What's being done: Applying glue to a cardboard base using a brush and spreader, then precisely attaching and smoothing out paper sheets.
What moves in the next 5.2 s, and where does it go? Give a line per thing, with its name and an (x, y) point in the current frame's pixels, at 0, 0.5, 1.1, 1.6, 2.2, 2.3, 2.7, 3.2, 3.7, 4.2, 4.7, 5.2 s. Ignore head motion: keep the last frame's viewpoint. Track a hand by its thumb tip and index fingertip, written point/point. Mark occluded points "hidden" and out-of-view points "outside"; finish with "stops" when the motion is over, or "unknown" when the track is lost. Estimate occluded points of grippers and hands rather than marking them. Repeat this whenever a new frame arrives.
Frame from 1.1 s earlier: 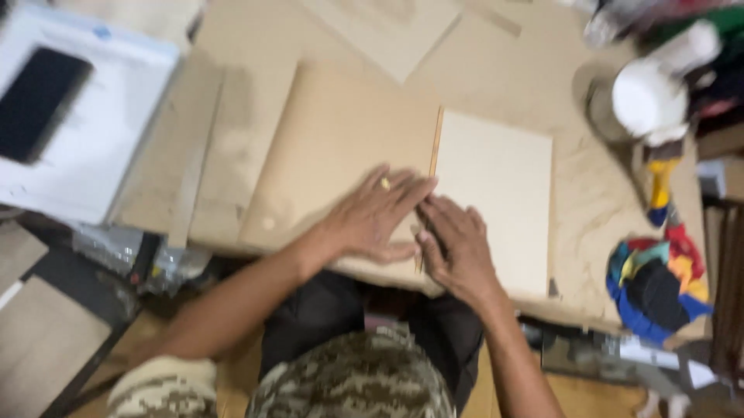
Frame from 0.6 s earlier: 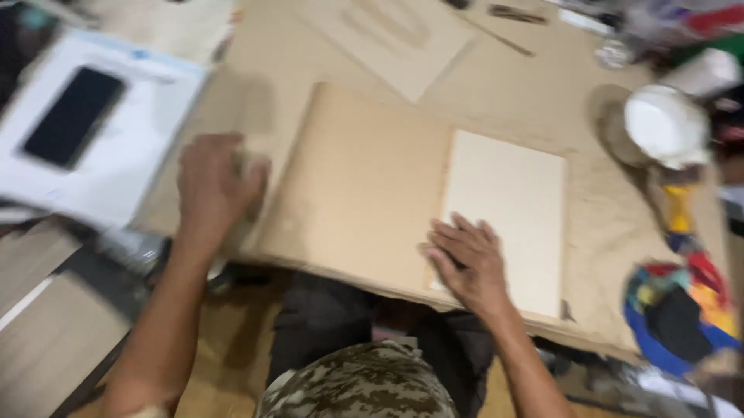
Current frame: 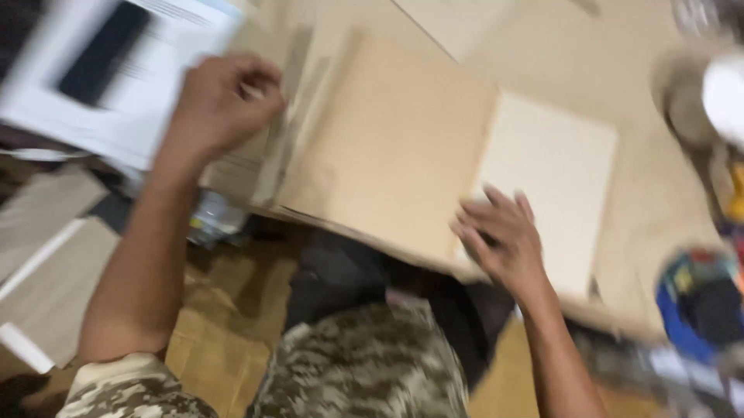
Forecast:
narrow cardboard spine strip with handwriting: (292, 118) (472, 148) (474, 154) (473, 156) (474, 155) (478, 149) (468, 159) stops
left hand: (283, 92)/(282, 89) (462, 165)/(461, 161) (466, 165)/(467, 160) (469, 164)/(468, 161) (463, 162)/(464, 160) (455, 159)/(459, 155) (457, 192)/(477, 140) (465, 188)/(489, 115) (480, 151)/(493, 99) (450, 190)/(499, 94) (447, 192)/(493, 101) (450, 188)/(497, 92)
right hand: (461, 226)/(460, 216) (465, 233)/(465, 220) (464, 233)/(466, 222) (465, 233)/(465, 223) (453, 229)/(464, 221) (450, 230)/(461, 219) (448, 235)/(456, 215) (447, 228)/(450, 206) (451, 226)/(450, 205) (443, 229)/(459, 191) (440, 232)/(451, 194) (451, 241)/(458, 202)

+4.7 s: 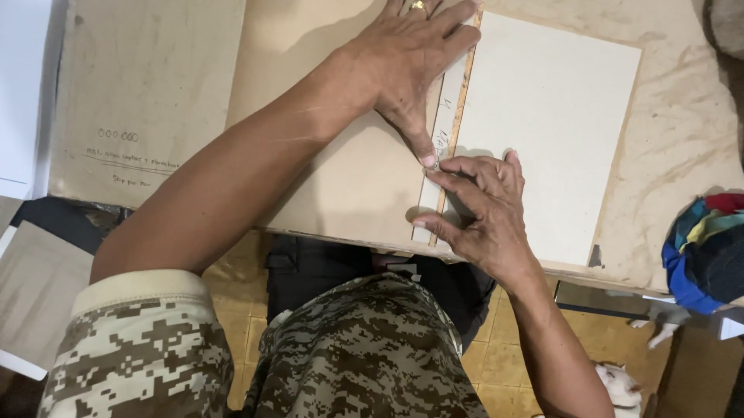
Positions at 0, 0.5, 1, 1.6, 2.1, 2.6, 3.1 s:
narrow cardboard spine strip with handwriting: (445, 125) (444, 125) (440, 140) (437, 140) (440, 133) stops
thin flat wooden spacer stick: (457, 125) (457, 125) (457, 125) (457, 125) (446, 137) (490, 123) outside
left hand: (421, 174)/(474, 43) (424, 170)/(479, 29) (463, 73)/(470, 40) (438, 147)/(454, 61) (440, 172)/(464, 67) (456, 152)/(458, 41) (459, 59)/(454, 4)
right hand: (416, 224)/(426, 177) (430, 231)/(435, 188) (432, 244)/(418, 200) (479, 93)/(470, 99) (479, 1)/(480, 3) outside outside

